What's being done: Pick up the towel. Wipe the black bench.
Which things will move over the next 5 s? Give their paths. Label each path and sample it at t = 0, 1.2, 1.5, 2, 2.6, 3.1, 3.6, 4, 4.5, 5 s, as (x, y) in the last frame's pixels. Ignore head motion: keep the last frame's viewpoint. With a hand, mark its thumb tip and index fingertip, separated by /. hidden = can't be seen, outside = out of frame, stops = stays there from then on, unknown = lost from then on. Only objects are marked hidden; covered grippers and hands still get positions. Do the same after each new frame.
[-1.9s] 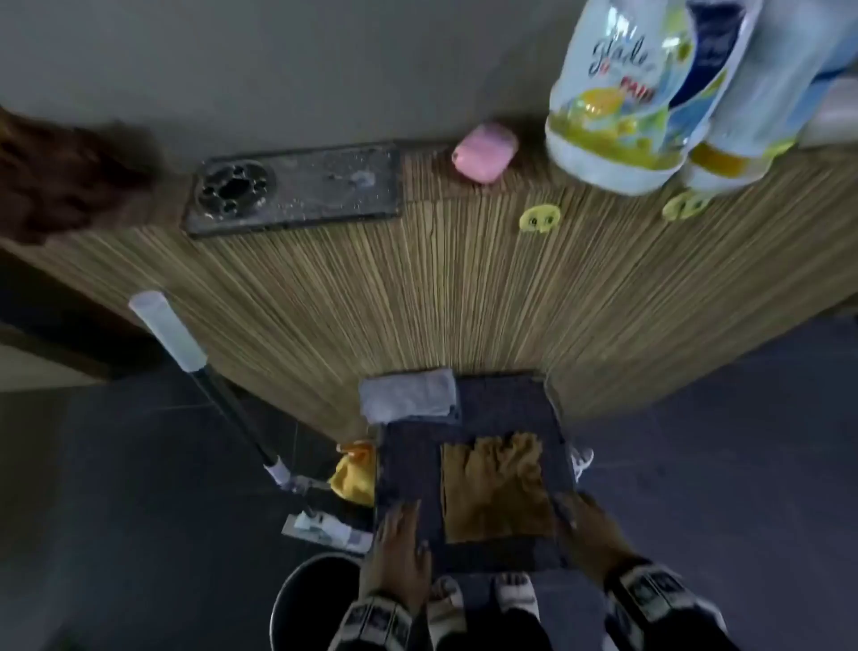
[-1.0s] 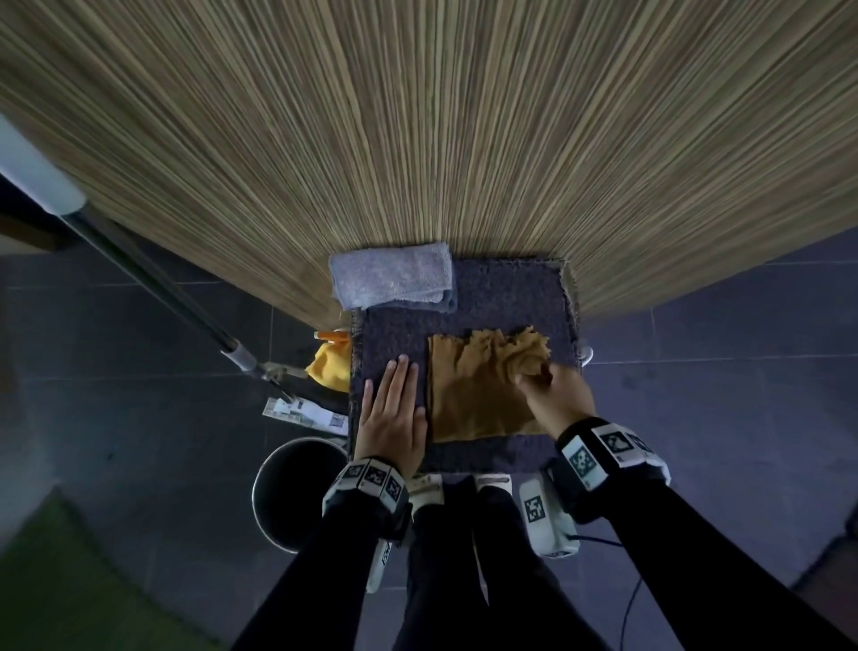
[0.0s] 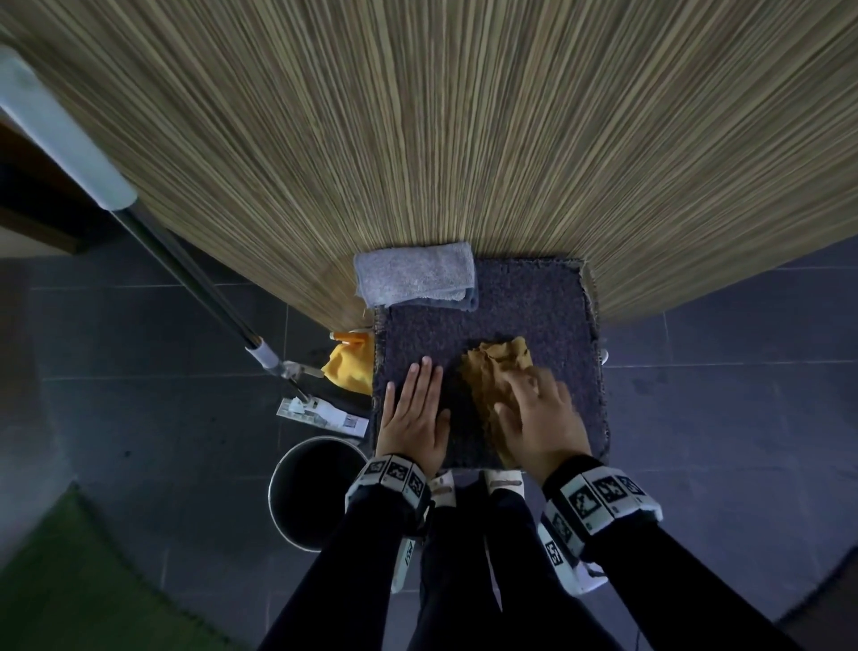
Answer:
mustard-brown towel: (497, 383) (567, 403) (576, 435) (535, 428) (473, 575) outside outside outside hidden hidden
left hand: (445, 413)/(436, 377) (452, 418)/(457, 385) (456, 442)/(461, 398) (422, 472)/(409, 418) outside outside outside outside unknown
right hand: (497, 405)/(503, 368) (535, 414)/(536, 381) (547, 453)/(537, 395) (510, 459)/(484, 407) (493, 627)/(425, 611) outside outside unknown

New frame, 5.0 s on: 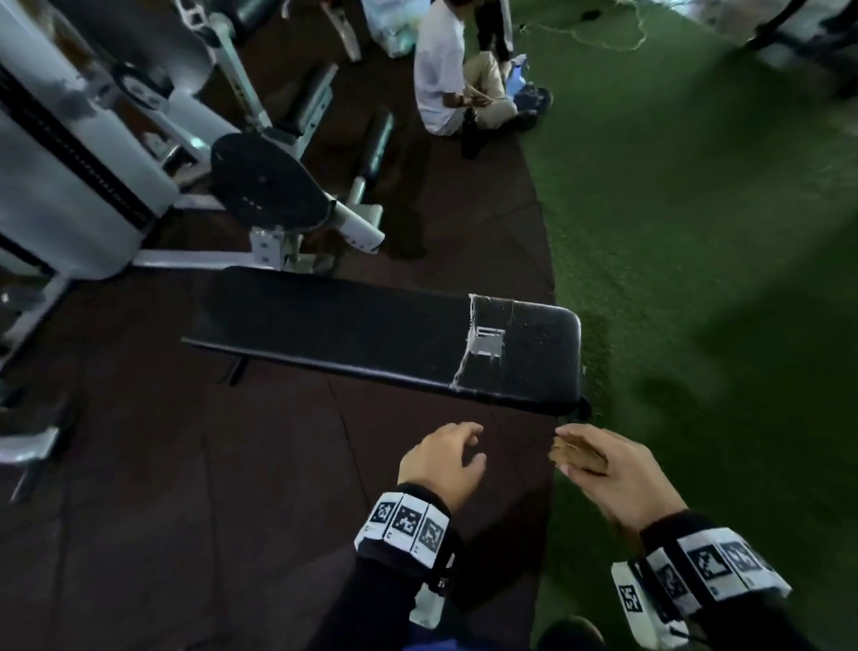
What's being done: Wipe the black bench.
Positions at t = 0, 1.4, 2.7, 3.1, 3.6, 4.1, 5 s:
mustard-brown towel: (578, 455) (553, 363) (498, 384) (533, 353) (498, 394) (526, 399) (570, 390)
left hand: (483, 453)/(485, 425) (477, 373)/(480, 356) (473, 370)/(474, 352) (474, 371)/(475, 352) (472, 370)/(475, 352) (474, 371)/(475, 352) (479, 373)/(477, 353)
right hand: (564, 472)/(553, 436) (553, 374)/(563, 358) (506, 398)/(506, 379) (535, 364)/(537, 347) (499, 405)/(498, 383) (532, 408)/(528, 394) (567, 396)/(580, 380)

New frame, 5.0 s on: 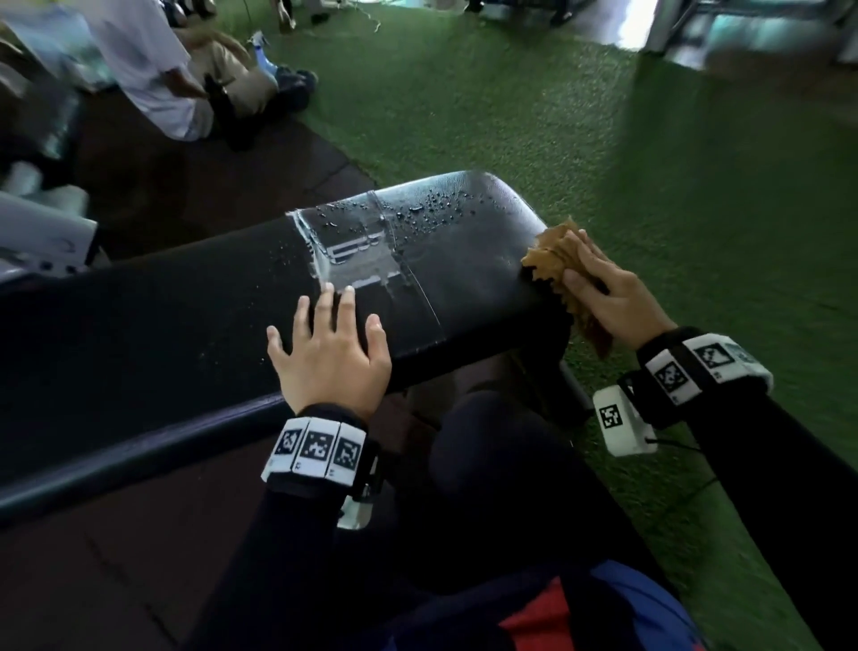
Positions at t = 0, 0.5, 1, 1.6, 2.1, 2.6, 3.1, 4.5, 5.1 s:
mustard-brown towel: (560, 266) (568, 258) (516, 195) (427, 180) (471, 197) (400, 222) (425, 193) (338, 203) (310, 212)
left hand: (373, 318)/(350, 288) (344, 316)/(312, 283) (341, 314)/(309, 282) (344, 313)/(311, 285) (343, 314)/(310, 284) (343, 314)/(309, 284) (341, 314)/(308, 282) (239, 336)/(220, 311) (239, 338)/(219, 311)
right hand: (562, 276)/(566, 238) (556, 259)/(557, 231) (504, 199)/(503, 205) (431, 176)/(420, 162) (489, 208)/(455, 188) (418, 233)/(381, 214) (436, 200)/(412, 180) (320, 206)/(329, 214) (290, 209)/(284, 208)

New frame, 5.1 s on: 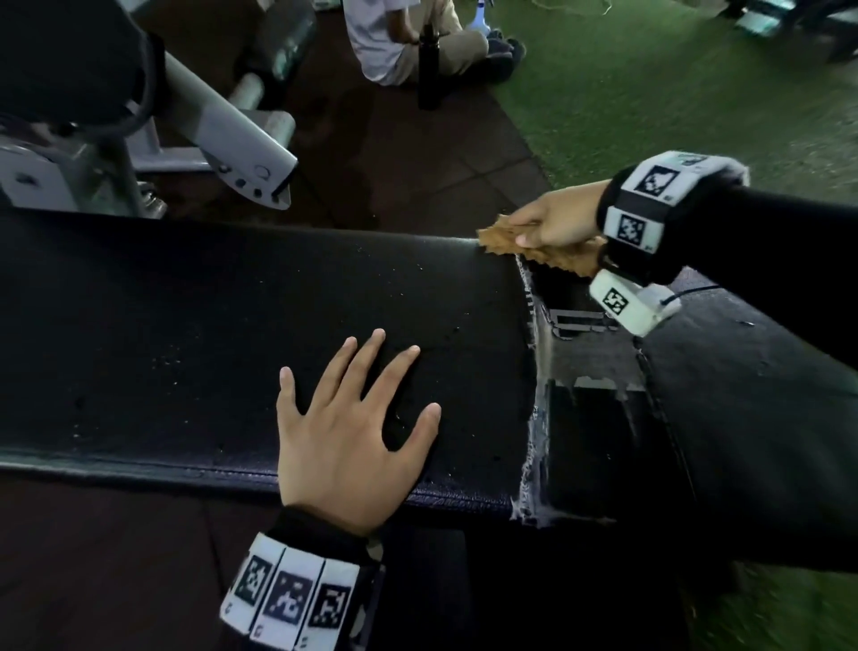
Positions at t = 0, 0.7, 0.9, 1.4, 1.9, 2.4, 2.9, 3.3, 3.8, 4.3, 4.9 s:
mustard-brown towel: (534, 247) (573, 253) (511, 246) (597, 304) (679, 302) (571, 352) (582, 384) (413, 436) (583, 366) (486, 494) (435, 478)
left hand: (434, 402)/(413, 347) (433, 402)/(412, 350) (431, 400)/(410, 347) (432, 402)/(411, 350) (434, 406)/(413, 350) (429, 411)/(409, 351) (415, 412)/(403, 353) (347, 402)/(354, 355) (352, 411)/(357, 356) (344, 409)/(353, 356) (384, 427)/(360, 380)
right hand: (517, 238)/(502, 228) (583, 266)/(552, 245) (519, 250)/(489, 227) (627, 319)/(575, 307) (696, 322)/(650, 300) (580, 361)/(536, 317) (584, 437)/(581, 370) (442, 488)/(411, 433) (600, 411)/(587, 355) (542, 551)/(490, 490) (470, 530)/(430, 466)

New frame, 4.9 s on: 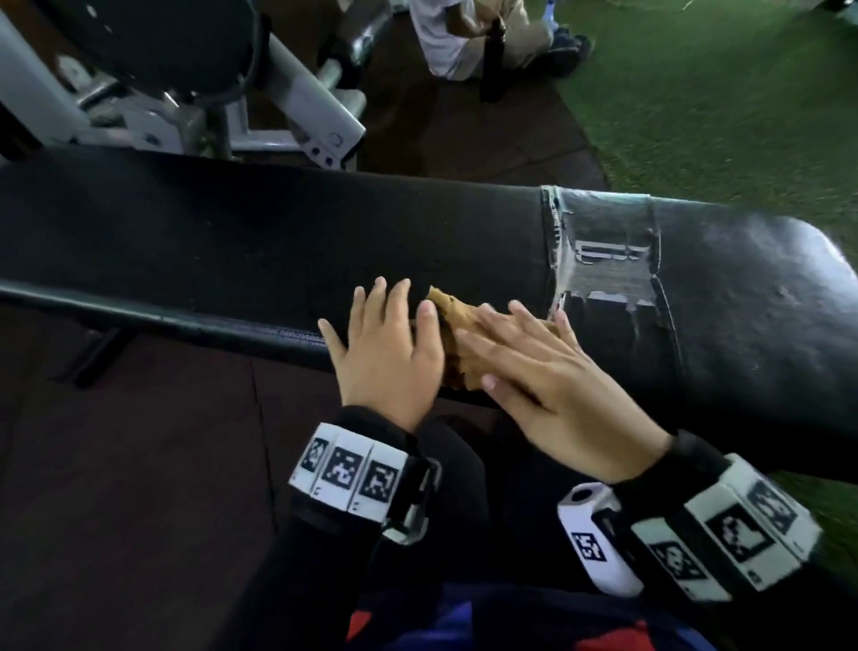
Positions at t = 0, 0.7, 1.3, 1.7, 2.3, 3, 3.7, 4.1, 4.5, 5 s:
mustard-brown towel: (459, 336) (500, 362) (502, 358) (494, 323) (357, 350) (277, 310) (360, 316) (348, 260) (366, 305) (443, 278)
left hand: (422, 304)/(405, 274) (526, 367)/(435, 342) (578, 348)/(436, 342) (558, 325)/(442, 300) (399, 330)/(309, 364) (309, 299)/(225, 300) (387, 345)/(360, 300) (386, 271)/(355, 242) (383, 335)/(365, 290) (477, 304)/(443, 252)
right hand: (482, 377)/(456, 327) (600, 339)/(581, 305) (601, 337)/(585, 305) (598, 337)/(585, 304) (600, 335)/(581, 302) (522, 317)/(533, 282) (522, 318)/(535, 284) (522, 319)/(534, 284) (520, 318)/(532, 284) (517, 320)/(527, 282)

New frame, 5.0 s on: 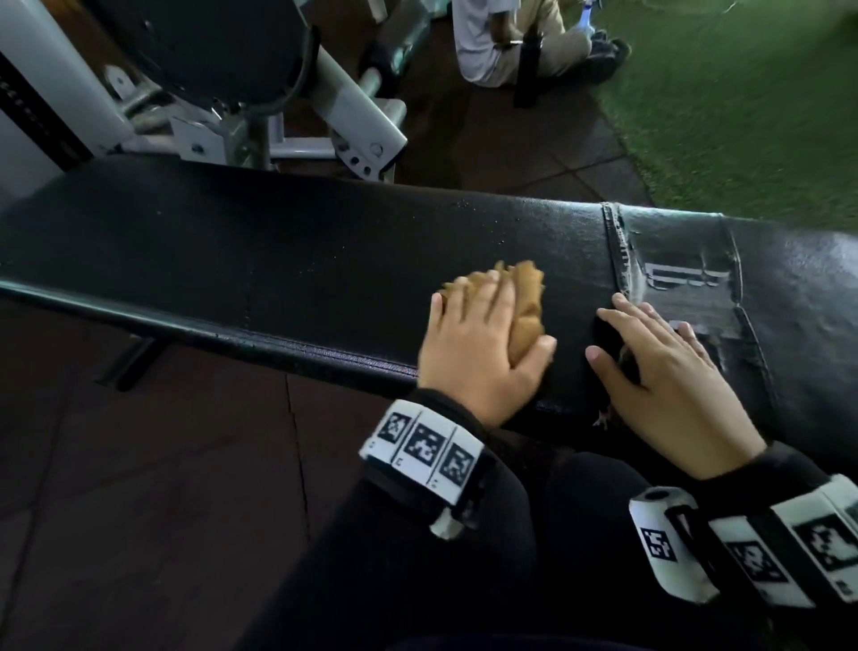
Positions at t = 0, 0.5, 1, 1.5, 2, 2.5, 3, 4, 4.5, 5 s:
mustard-brown towel: (507, 303) (499, 340) (510, 320) (476, 210) (455, 278) (531, 214) (512, 201) (503, 208) (462, 201) (374, 184)
left hand: (547, 333)/(504, 275) (381, 304)/(381, 273) (378, 306)/(379, 273) (379, 306)/(377, 274) (382, 306)/(377, 272) (379, 307)/(375, 273) (291, 275)/(261, 248) (293, 256)/(259, 232) (290, 249)/(253, 238) (291, 254)/(253, 246)
right hand: (589, 352)/(596, 309) (513, 341)/(500, 295) (570, 340)/(475, 295) (485, 221)/(460, 190) (480, 301)/(427, 266) (540, 232)/(512, 192) (507, 217)/(489, 183) (520, 216)/(503, 198) (477, 202)/(458, 198) (392, 192)/(372, 173)

